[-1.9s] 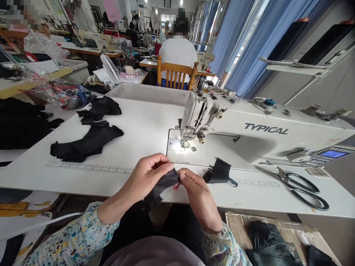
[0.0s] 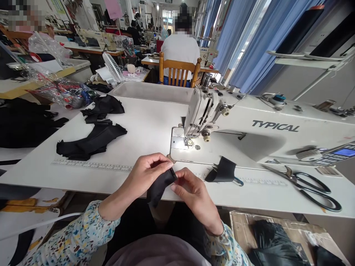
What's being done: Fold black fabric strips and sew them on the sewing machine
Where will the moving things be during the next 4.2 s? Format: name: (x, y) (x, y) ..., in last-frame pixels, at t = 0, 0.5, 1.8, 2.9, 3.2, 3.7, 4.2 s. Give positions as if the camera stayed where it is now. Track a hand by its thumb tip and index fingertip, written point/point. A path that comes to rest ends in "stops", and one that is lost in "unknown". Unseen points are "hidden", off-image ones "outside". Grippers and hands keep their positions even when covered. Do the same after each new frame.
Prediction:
black fabric strip: (160, 185) (159, 188) (160, 186) (158, 179) (158, 176) (160, 166) (165, 174)
left hand: (173, 162)/(172, 169) (175, 166)/(175, 172) (175, 164)/(176, 171) (176, 160)/(176, 164) (177, 157)/(177, 161) (180, 154)/(181, 157) (176, 158)/(174, 162)
right hand: (173, 184)/(174, 183) (176, 177)/(176, 185) (177, 177)/(178, 182) (179, 173)/(179, 180) (178, 172)/(179, 177) (180, 167)/(181, 173) (177, 168)/(177, 173)

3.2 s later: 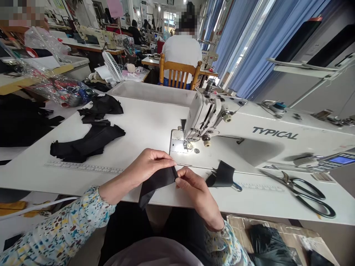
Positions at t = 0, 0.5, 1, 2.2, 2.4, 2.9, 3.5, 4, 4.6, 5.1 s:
black fabric strip: (157, 181) (159, 170) (165, 179) (172, 190) (171, 191) (169, 192) (173, 191) (173, 190) (162, 172) (159, 164)
left hand: (178, 162)/(177, 166) (180, 158)/(180, 161) (176, 163)/(174, 167) (181, 180)/(182, 170) (175, 174)/(178, 167) (175, 175)/(176, 165) (175, 176)/(178, 165) (169, 178)/(176, 166) (163, 171)/(170, 152) (155, 146)/(165, 149)
right hand: (178, 178)/(178, 182) (179, 172)/(180, 178) (177, 173)/(176, 178) (179, 182)/(181, 191) (182, 182)/(182, 192) (177, 182)/(179, 186) (181, 180)/(181, 188) (179, 181)/(181, 189) (181, 174)/(179, 177) (180, 167)/(168, 159)

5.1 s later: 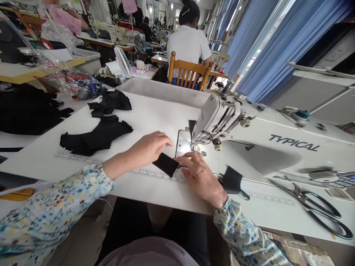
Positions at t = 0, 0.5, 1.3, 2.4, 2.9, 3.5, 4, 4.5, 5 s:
black fabric strip: (166, 164) (159, 160) (156, 163) (157, 168) (162, 172) stops
left hand: (163, 145)/(172, 149) (165, 192)/(170, 174) (161, 180)/(165, 171) (156, 186)/(157, 189) (152, 192)/(156, 198) (154, 188)/(153, 196) (154, 189)/(153, 196) (153, 190)/(154, 195) (150, 187)/(155, 193)
right hand: (187, 169)/(175, 160) (178, 181)/(175, 183) (171, 182)/(169, 182) (172, 188)/(167, 190) (171, 195)/(167, 201) (172, 192)/(172, 199) stops

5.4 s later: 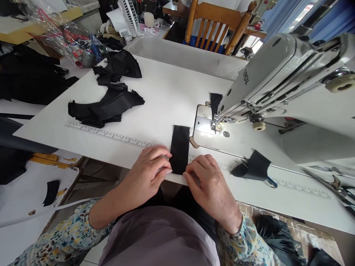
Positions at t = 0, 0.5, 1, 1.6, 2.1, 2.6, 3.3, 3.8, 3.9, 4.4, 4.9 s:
black fabric strip: (179, 149) (180, 150) (179, 149) (181, 146) (173, 130) (183, 123) (203, 133) (203, 139) (202, 137) (195, 130) (204, 139)
left hand: (168, 166)/(170, 174) (169, 166)/(167, 174) (167, 165)/(165, 174) (170, 165)/(180, 176) (191, 150)/(200, 153) (212, 141)/(214, 141) (204, 134)/(211, 130) (209, 130)/(217, 135) (207, 130)/(213, 133) (191, 102)/(192, 107) (205, 132)/(216, 139)
right hand: (189, 171)/(188, 178) (190, 170)/(190, 177) (189, 171)/(190, 176) (192, 171)/(188, 173) (222, 176)/(215, 172) (233, 162)/(225, 149) (219, 153)/(210, 141) stops

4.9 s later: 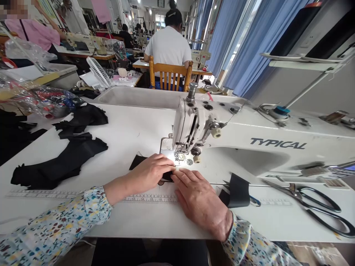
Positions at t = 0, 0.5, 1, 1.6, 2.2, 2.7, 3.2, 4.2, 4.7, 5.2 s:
black fabric strip: (165, 175) (166, 174) (167, 171) (170, 167) (171, 167) (170, 167) (170, 168) (171, 166) (173, 165) (174, 167)
left hand: (166, 169)/(178, 172) (163, 168)/(176, 169) (163, 168)/(176, 169) (166, 163)/(179, 164) (164, 163)/(179, 164) (163, 163)/(180, 165) (163, 163)/(181, 165) (172, 161)/(174, 167) (175, 162)/(177, 165) (178, 161)/(177, 167)
right hand: (178, 188)/(171, 175) (182, 188)/(172, 176) (182, 188)/(174, 176) (183, 177)/(175, 168) (183, 176)/(175, 167) (184, 176)/(174, 166) (184, 174)/(174, 165) (179, 169)/(181, 171) (182, 164)/(181, 171) (181, 168)/(182, 170)

